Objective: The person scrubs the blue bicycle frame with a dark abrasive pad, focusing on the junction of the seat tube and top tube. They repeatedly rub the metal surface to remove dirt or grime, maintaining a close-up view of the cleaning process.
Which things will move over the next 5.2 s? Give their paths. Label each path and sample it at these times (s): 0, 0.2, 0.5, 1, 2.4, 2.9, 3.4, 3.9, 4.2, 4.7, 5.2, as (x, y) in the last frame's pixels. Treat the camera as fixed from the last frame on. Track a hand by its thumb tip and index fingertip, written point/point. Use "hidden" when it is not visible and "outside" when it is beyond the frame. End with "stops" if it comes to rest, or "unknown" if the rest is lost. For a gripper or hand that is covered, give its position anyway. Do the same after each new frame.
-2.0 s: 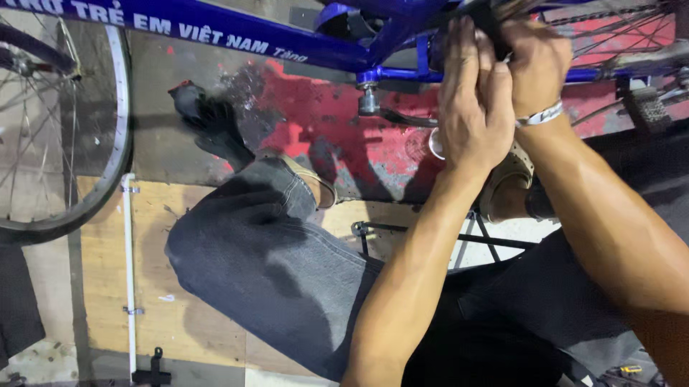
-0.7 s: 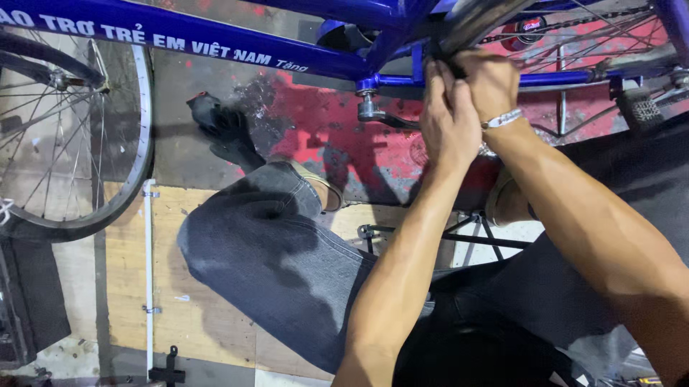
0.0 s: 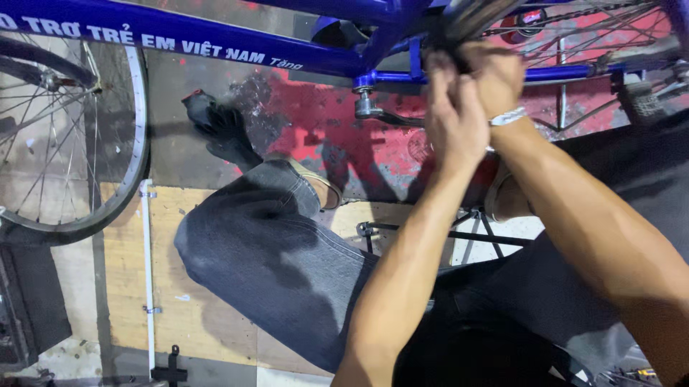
dark abrasive pad: (445, 49) (449, 37) (447, 46) (456, 35) (453, 21) (423, 47) (416, 46) (402, 64) (401, 67) (409, 54) (420, 49)
left hand: (465, 73)/(436, 47) (475, 71)/(445, 45) (469, 68)/(438, 42) (478, 69)/(442, 38) (492, 66)/(441, 28) (480, 75)/(414, 48) (486, 67)/(410, 55) (482, 83)/(411, 71) (490, 89)/(411, 76) (458, 78)/(391, 56) (464, 93)/(400, 52)
right hand: (448, 66)/(463, 63) (463, 64)/(472, 62) (449, 63)/(463, 63) (458, 58)/(470, 58) (458, 98)/(459, 86) (469, 114)/(471, 92) (474, 99)/(469, 78) (479, 93)/(481, 74) (483, 98)/(485, 77) (477, 96)/(481, 79) (474, 92)/(481, 74)

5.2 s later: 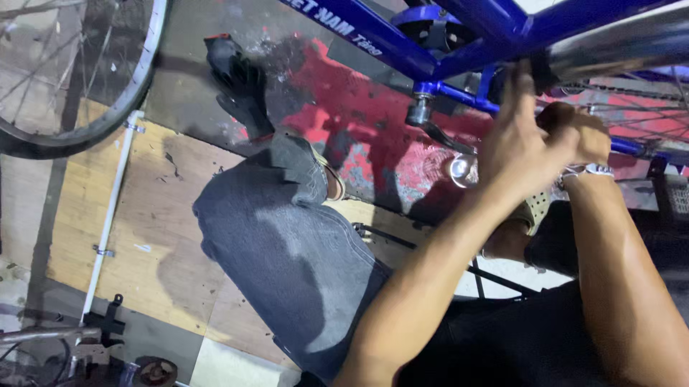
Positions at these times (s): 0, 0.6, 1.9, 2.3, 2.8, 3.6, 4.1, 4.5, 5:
dark abrasive pad: (536, 71) (578, 62) (606, 57) (606, 57) (526, 78) (578, 67) (574, 70) (511, 116) hidden
left hand: (562, 131)/(511, 65) (582, 112)/(559, 39) (583, 117)/(575, 47) (576, 140)/(565, 51) (565, 124)/(520, 63) (583, 136)/(552, 55) (573, 129)/(547, 58) (519, 125)/(507, 115) (469, 172)/(467, 166)
right hand: (539, 129)/(549, 114) (533, 134)/(550, 120) (519, 141)/(538, 121) (526, 136)/(546, 120) (530, 131)/(550, 120) (526, 127)/(543, 123) (533, 125)/(549, 124) (529, 154)/(544, 142) (466, 278)/(458, 273)

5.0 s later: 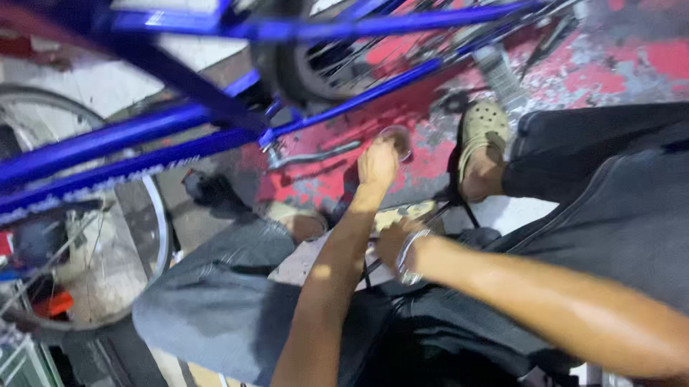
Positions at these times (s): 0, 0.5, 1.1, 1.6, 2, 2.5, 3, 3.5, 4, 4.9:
dark abrasive pad: hidden hidden hidden hidden (376, 166) (351, 156) (311, 140) (293, 92) (303, 87) (296, 83)
left hand: (392, 150)/(391, 144) (380, 160)/(379, 161) (378, 173)/(376, 170) (371, 175)/(369, 169) (377, 178)/(369, 156) (373, 166)/(372, 167) (313, 159)/(305, 147) (336, 110)/(282, 88) (311, 94)/(291, 80) (306, 83)/(292, 76)
right hand: (395, 260)/(394, 257) (360, 275)/(365, 255) (354, 275)/(356, 264) (358, 270)/(361, 262) (366, 263)/(357, 254) (359, 264)/(355, 254) (384, 167)/(393, 147) (377, 143)/(371, 90) (371, 132)/(365, 78) (359, 133)/(359, 80)

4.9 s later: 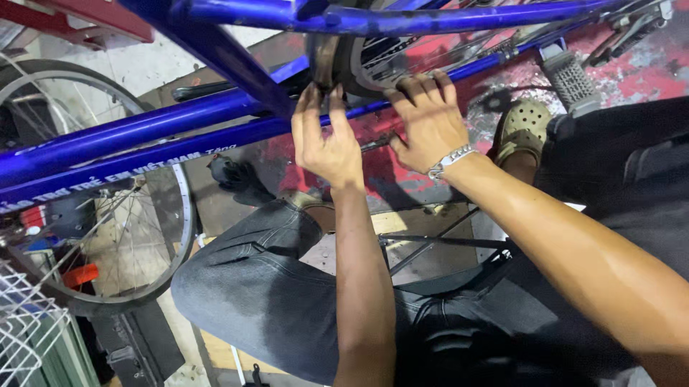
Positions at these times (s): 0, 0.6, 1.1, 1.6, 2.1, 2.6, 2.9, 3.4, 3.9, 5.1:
dark abrasive pad: (324, 99) (330, 109) (322, 105) (313, 103) (322, 112) (329, 116) (321, 113) (332, 116) (322, 106) (329, 108)
left hand: (334, 97)/(319, 92) (340, 95)/(326, 96) (335, 98)/(317, 97) (328, 93)/(311, 94) (334, 99)/(320, 99) (342, 94)/(332, 106) (335, 94)/(325, 107) (346, 93)/(337, 108) (338, 89)/(328, 103) (343, 96)/(330, 106)

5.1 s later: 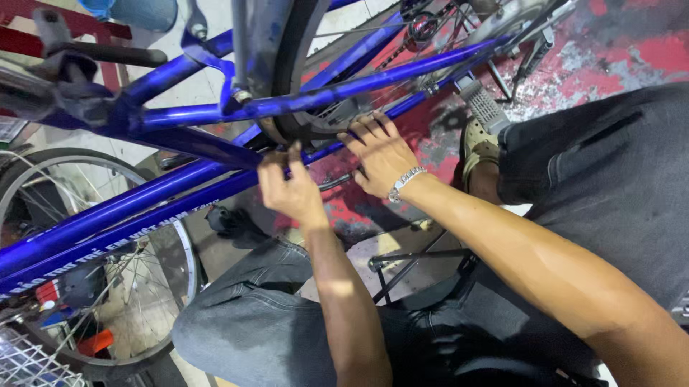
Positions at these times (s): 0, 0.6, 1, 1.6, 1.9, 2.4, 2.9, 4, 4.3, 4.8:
dark abrasive pad: (285, 157) (290, 155) (315, 150) (280, 127) (272, 121) (267, 136) (259, 122) (289, 139) (282, 140) (277, 131)
left hand: (295, 146)/(286, 155) (301, 143)/(288, 151) (335, 155)/(311, 148) (342, 149)/(284, 135) (334, 146)/(278, 123) (311, 149)/(260, 130) (304, 147)/(254, 130) (309, 148)/(278, 125) (305, 146)/(269, 122) (299, 140)/(267, 124)
right hand: (357, 175)/(342, 134) (357, 176)/(344, 132) (358, 173)/(350, 133) (361, 164)/(348, 131) (361, 163)/(348, 129) (362, 171)/(352, 135) (359, 158)/(352, 127) (368, 173)/(344, 138) (372, 173)/(348, 137) (367, 177)/(351, 123)

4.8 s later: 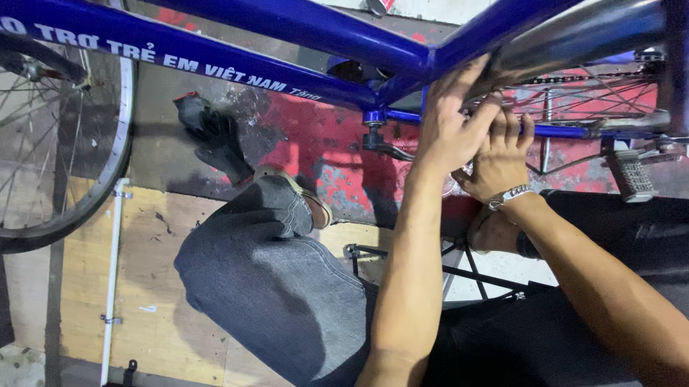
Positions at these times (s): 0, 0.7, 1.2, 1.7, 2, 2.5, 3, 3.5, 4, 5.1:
dark abrasive pad: (484, 71) (583, 21) (587, 24) (575, 33) (471, 76) (467, 85) (460, 89) (465, 82) (458, 84) (476, 76)
left hand: (500, 96)/(484, 56) (611, 73)/(587, 1) (607, 80)/(577, 11) (581, 93)/(557, 16) (507, 98)/(475, 44) (499, 106)/(466, 55) (478, 114)/(453, 66) (491, 108)/(461, 59) (477, 108)/(454, 61) (501, 109)/(470, 55)
right hand: (454, 169)/(482, 112) (456, 167)/(471, 119) (458, 169)/(475, 118) (455, 162)/(470, 114) (455, 159)/(472, 109) (458, 167)/(482, 108) (459, 165)/(476, 112) (465, 160)/(488, 99) (459, 167)/(479, 107) (464, 158)/(483, 110)

